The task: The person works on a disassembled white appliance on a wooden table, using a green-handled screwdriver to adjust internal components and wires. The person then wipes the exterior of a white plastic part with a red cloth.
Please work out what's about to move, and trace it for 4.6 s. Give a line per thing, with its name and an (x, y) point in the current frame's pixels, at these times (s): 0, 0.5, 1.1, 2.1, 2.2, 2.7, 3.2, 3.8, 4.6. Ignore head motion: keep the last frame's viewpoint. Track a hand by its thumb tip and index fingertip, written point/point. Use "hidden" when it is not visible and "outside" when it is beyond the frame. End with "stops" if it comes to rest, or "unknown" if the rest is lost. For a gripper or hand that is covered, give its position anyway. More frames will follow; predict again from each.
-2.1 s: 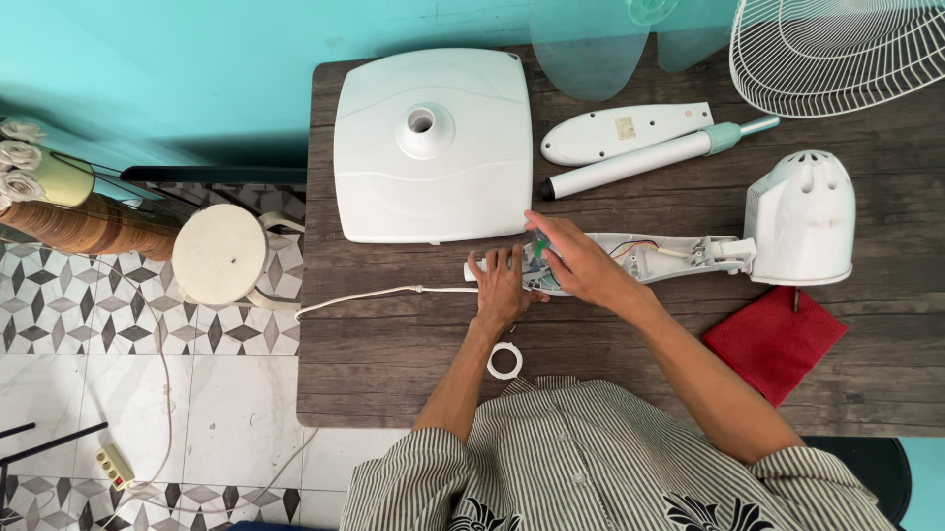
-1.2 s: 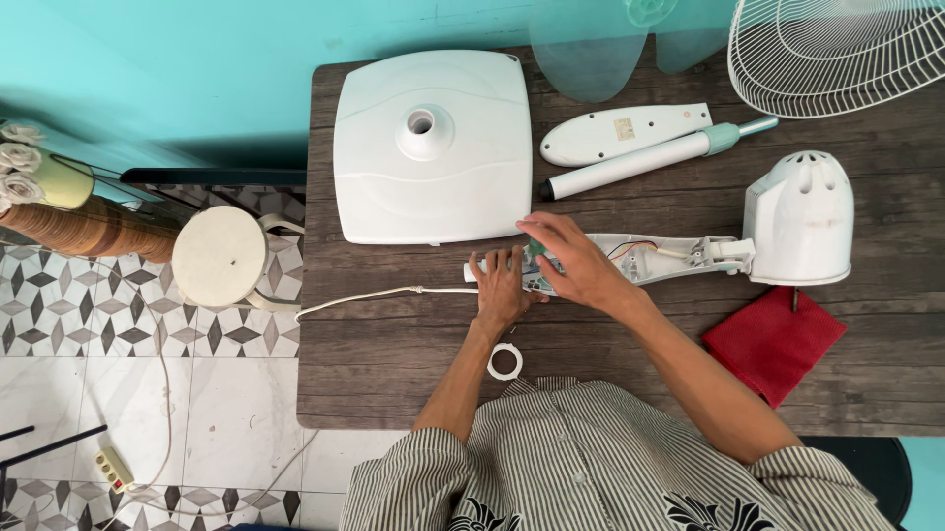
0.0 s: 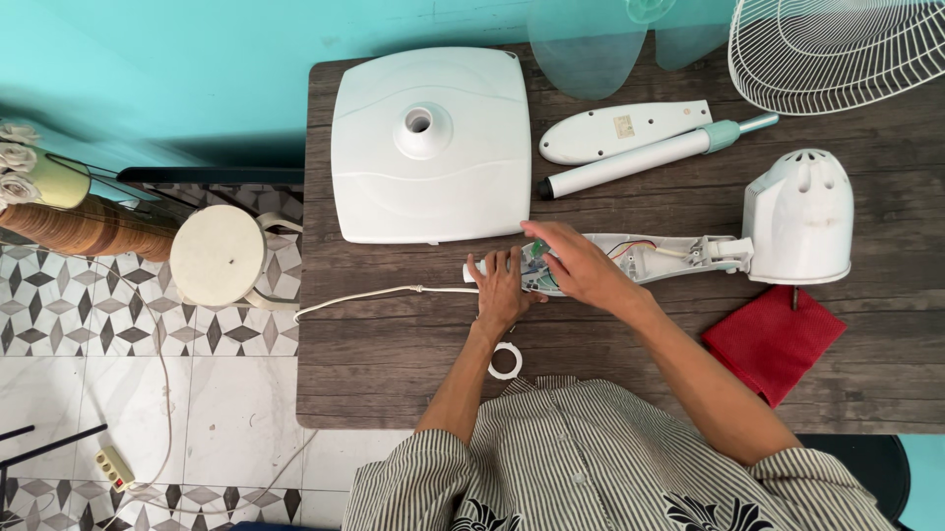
right hand: (544, 259)/(526, 223) (536, 263)/(526, 235) (550, 258)/(529, 223) (531, 261)/(523, 227) (530, 262)/(521, 232) (541, 261)/(520, 228) (534, 253)/(541, 228) (534, 261)/(521, 231) (532, 256)/(540, 236)

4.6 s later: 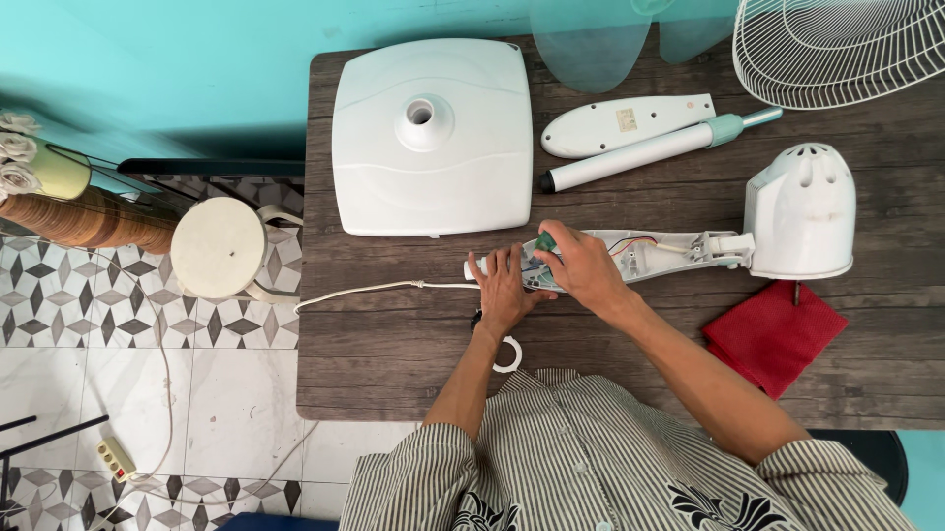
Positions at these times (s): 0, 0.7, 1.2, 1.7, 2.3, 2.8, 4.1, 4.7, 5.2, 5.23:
green-handled screwdriver: (543, 243) (541, 245) (537, 245) (537, 245) (537, 244) (538, 242) (536, 243) (593, 236) (610, 235) (610, 235)
right hand: (536, 253)/(545, 233) (545, 258)/(533, 224) (539, 256)/(534, 235) (533, 255)/(536, 231) (532, 255)/(537, 233) (539, 254)/(522, 211) (539, 257)/(529, 226) (596, 244)/(596, 209) (612, 243)/(611, 210) (612, 243)/(611, 209)

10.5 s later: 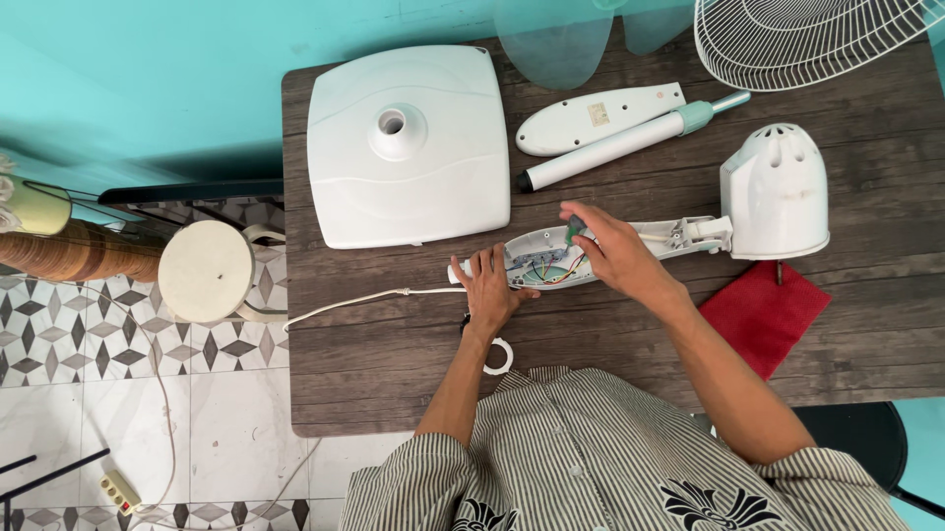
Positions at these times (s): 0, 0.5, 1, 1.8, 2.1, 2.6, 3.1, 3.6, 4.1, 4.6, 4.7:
right hand: (572, 240)/(563, 202) (566, 233)/(583, 212) (577, 242)/(565, 202) (579, 240)/(569, 202) (574, 239)/(573, 207) (567, 234)/(569, 207) (569, 240)/(572, 210) (567, 245)/(562, 209) (567, 240)/(574, 208) stops

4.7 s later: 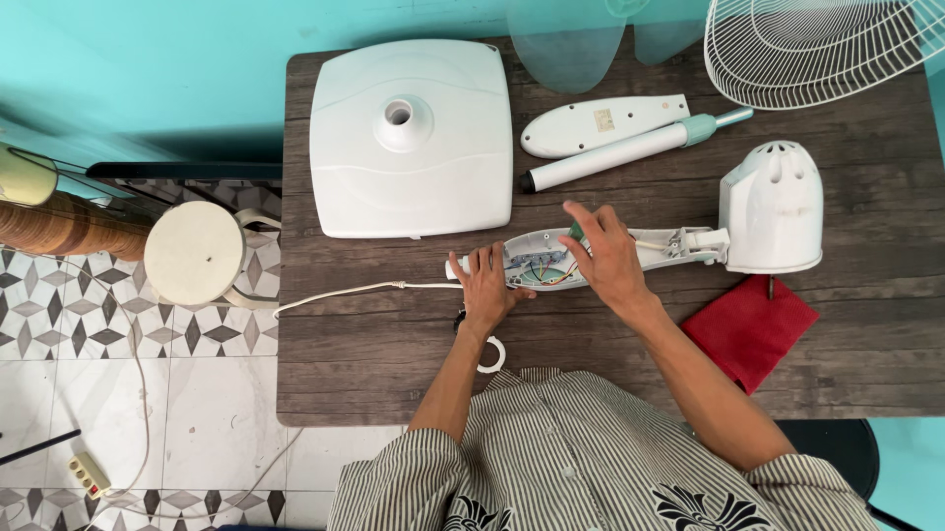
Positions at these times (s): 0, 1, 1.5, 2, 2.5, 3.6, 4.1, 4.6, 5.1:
green-handled screwdriver: (574, 233) (566, 320) (590, 323) (591, 325) (583, 328) stops
left hand: (535, 298)/(498, 244) (533, 291)/(500, 243) (538, 295)/(499, 243) (535, 294)/(499, 241) (533, 294)/(499, 240) (468, 281)/(461, 262) (405, 312)/(389, 274) (404, 295)/(403, 283) (439, 293)/(442, 283)
right hand: (564, 240)/(570, 205) (550, 337)/(539, 299) (565, 335)/(547, 316) (562, 343)/(551, 320) (579, 301)/(587, 221) (574, 292)/(584, 222) stops

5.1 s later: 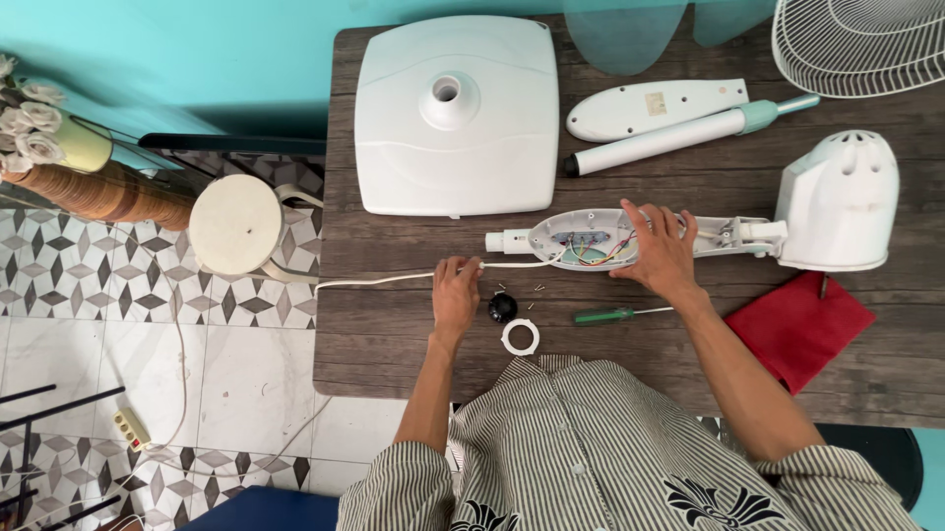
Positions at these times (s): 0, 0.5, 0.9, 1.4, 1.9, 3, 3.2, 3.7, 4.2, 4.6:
white power cord: (413, 276) (437, 280) (438, 276) (439, 269) (435, 264) (433, 291) stops
left hand: (475, 272)/(478, 262) (539, 269)/(541, 257) (555, 267)/(558, 253) (557, 254)/(557, 242) (557, 254)/(556, 241) (552, 255)/(543, 256) stops
right hand: (612, 280)/(626, 204) (609, 279)/(624, 205) (607, 280)/(619, 221) (606, 280)/(621, 217) (605, 278)/(619, 234) (613, 271)/(628, 218) stops

